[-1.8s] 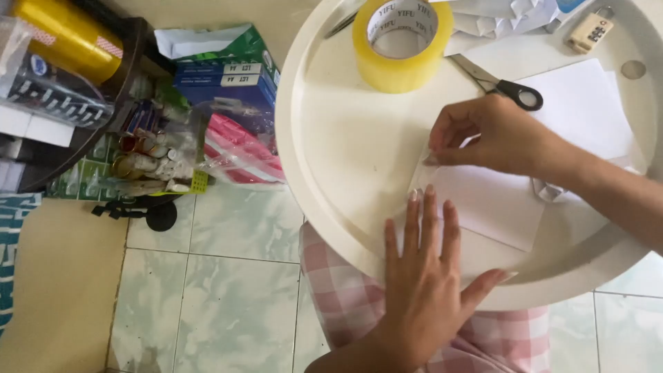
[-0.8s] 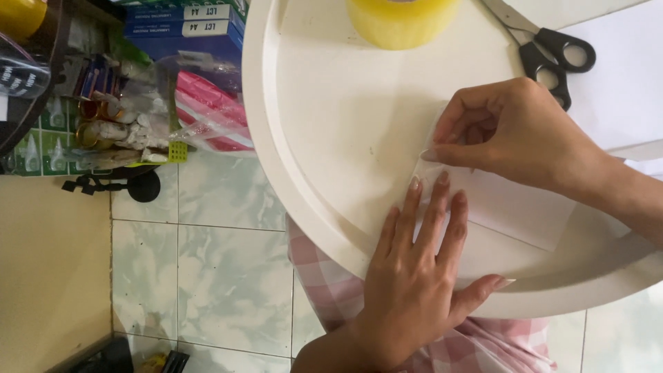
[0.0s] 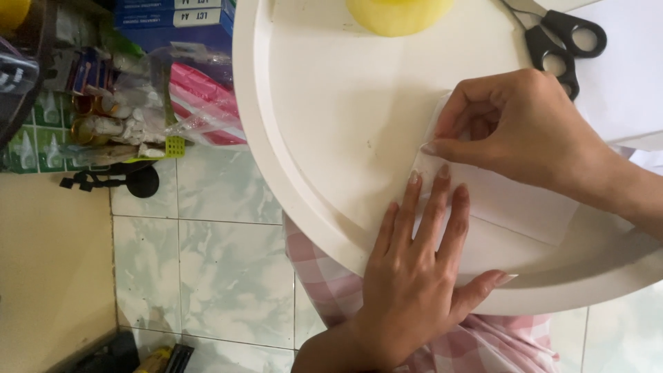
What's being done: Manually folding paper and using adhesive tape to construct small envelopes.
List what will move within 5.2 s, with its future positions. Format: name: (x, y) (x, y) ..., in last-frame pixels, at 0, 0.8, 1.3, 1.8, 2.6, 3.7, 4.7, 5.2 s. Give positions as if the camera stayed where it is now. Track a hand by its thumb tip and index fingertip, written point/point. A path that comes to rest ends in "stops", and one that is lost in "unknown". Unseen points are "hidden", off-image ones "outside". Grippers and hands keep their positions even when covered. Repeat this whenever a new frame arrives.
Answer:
white folded paper envelope: (499, 189) (498, 193) (498, 193) (495, 187) (501, 183) outside outside outside
white folded paper envelope: (624, 75) (624, 75) (624, 75) (624, 75) (624, 75) (624, 75) (628, 97) (417, 123)
strip of clear tape: (429, 153) (431, 152) (432, 146) (432, 140) (434, 145) hidden hidden hidden
left hand: (504, 270)/(464, 190) (508, 266)/(468, 189) (507, 269)/(466, 192) (508, 273)/(466, 194) (507, 273)/(466, 193) (530, 346)/(487, 262) (503, 331)/(467, 254) (452, 343)/(365, 344)
right hand: (442, 151)/(449, 146) (438, 160)/(447, 144) (438, 160)/(443, 126) (437, 165)/(444, 99) (449, 115)/(453, 106) outside outside (496, 210)/(504, 190)

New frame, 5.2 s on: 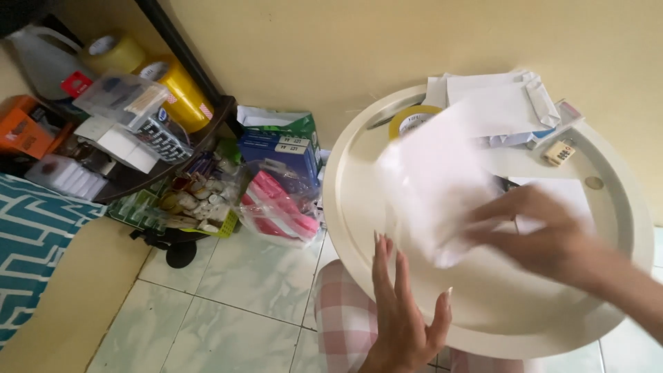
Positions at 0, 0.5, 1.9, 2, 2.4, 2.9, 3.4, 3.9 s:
white folded paper envelope: (437, 181) (411, 226) (420, 226) (420, 227) (418, 229) (413, 226) (424, 226) (425, 223)
strip of clear tape: hidden hidden (363, 113) (366, 113) (376, 75) (453, 166) (468, 193) (456, 213)
left hand: (447, 293)/(404, 251) (478, 302)/(442, 252) (485, 290)/(452, 246) (484, 293)/(453, 247) (484, 300)/(456, 250) (475, 296)/(450, 244) (478, 285)/(455, 235) (463, 220)/(454, 212)
right hand: (476, 232)/(478, 217) (471, 250)/(451, 244) (367, 109)/(363, 108) (370, 106)/(365, 107) (372, 63)/(375, 61) (464, 157)/(462, 153) (478, 202)/(472, 177) (482, 238)/(460, 215)

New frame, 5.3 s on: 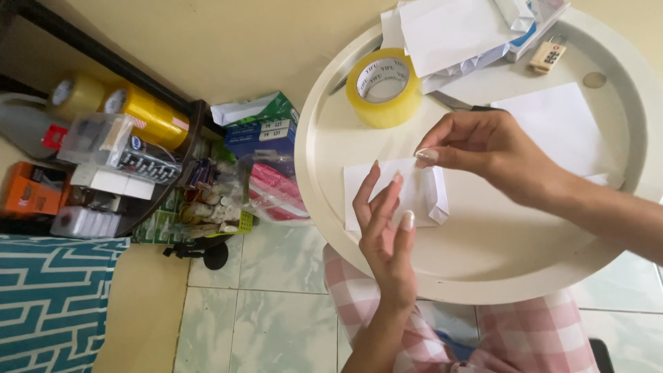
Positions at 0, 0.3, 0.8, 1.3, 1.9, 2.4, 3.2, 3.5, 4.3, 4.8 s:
white folded paper envelope: (396, 194) (396, 194) (387, 188) (387, 182) (389, 180) stops
strip of clear tape: (421, 174) (425, 158) (421, 178) (426, 175) stops
left hand: (412, 220)/(402, 177) (439, 237)/(409, 189) (465, 243)/(432, 204) (464, 239)/(430, 196) (464, 238)/(436, 196) (464, 238)/(437, 194) (464, 234)/(437, 192) (464, 234)/(437, 192) (463, 234)/(436, 191) (460, 229)/(435, 190)
right hand: (432, 160)/(423, 156) (435, 145)/(430, 143) (436, 168)/(432, 169) (443, 185)/(440, 185) (447, 184)/(446, 183) (447, 183)/(446, 180) (449, 183)/(449, 181) (447, 182)/(446, 181) (445, 182)/(441, 175) (449, 189)/(441, 172)

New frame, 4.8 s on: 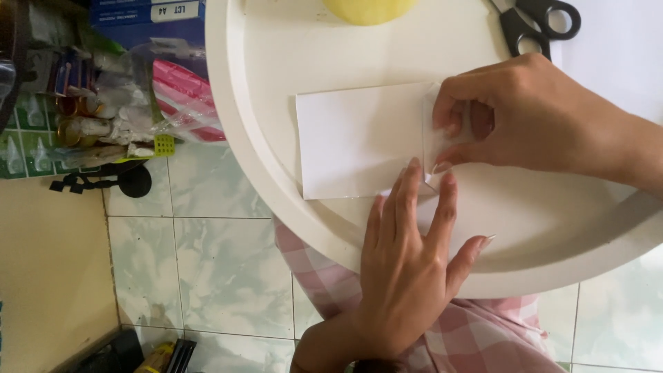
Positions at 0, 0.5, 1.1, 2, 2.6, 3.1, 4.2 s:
white folded paper envelope: (373, 140) (375, 144) (375, 150) (373, 162) (429, 146) (426, 207) (428, 168)
left hand: (483, 236)/(450, 174) (486, 239)/(452, 176) (483, 238)/(449, 181) (479, 241)/(447, 181) (528, 312)/(524, 243) (447, 284)/(406, 214) (445, 234)/(413, 183)
right hand: (459, 158)/(450, 132) (452, 167)/(435, 72) (440, 91)/(442, 54) (488, 138)/(465, 78) (478, 105)/(454, 92) (364, 154)/(325, 142) outside

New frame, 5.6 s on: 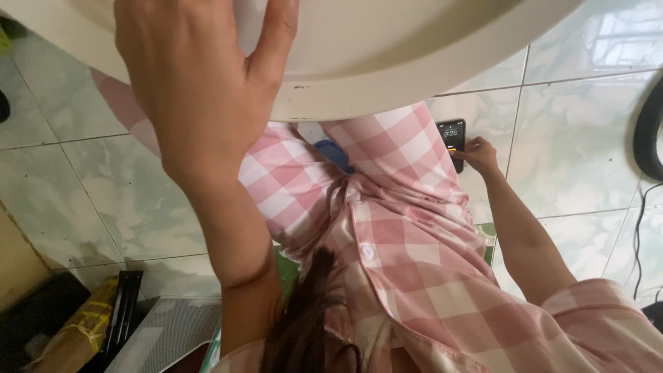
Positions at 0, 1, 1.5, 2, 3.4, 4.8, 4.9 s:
left hand: outside outside (250, 73)/outside (225, 51)/outside (245, 42)/outside (263, 23)/outside (263, 19)/outside
right hand: (453, 154)/(468, 149) outside unknown

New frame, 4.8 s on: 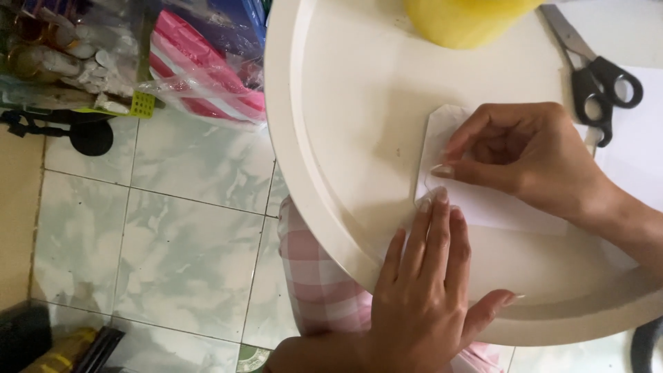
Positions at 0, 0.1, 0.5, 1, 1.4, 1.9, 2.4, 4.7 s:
white folded paper envelope: (497, 181) (502, 176) (534, 163) (552, 154) (556, 151) (570, 159) (585, 193) hidden
strip of clear tape: (437, 171) (437, 170) (438, 170) (439, 168) (439, 165) (445, 160) (437, 163) hidden
left hand: (513, 288)/(462, 216) (512, 285)/(462, 213) (513, 283)/(468, 213) (521, 282)/(473, 213) (521, 281)/(475, 212) (529, 283)/(481, 214) (516, 284)/(476, 216) (514, 359)/(512, 325)
right hand: (453, 174)/(452, 163) (453, 174)/(453, 165) (452, 174)/(451, 167) (454, 175)/(455, 171) (448, 184)/(457, 167) (448, 182)/(468, 134) (448, 139)/(455, 115) (644, 278)/(606, 258)

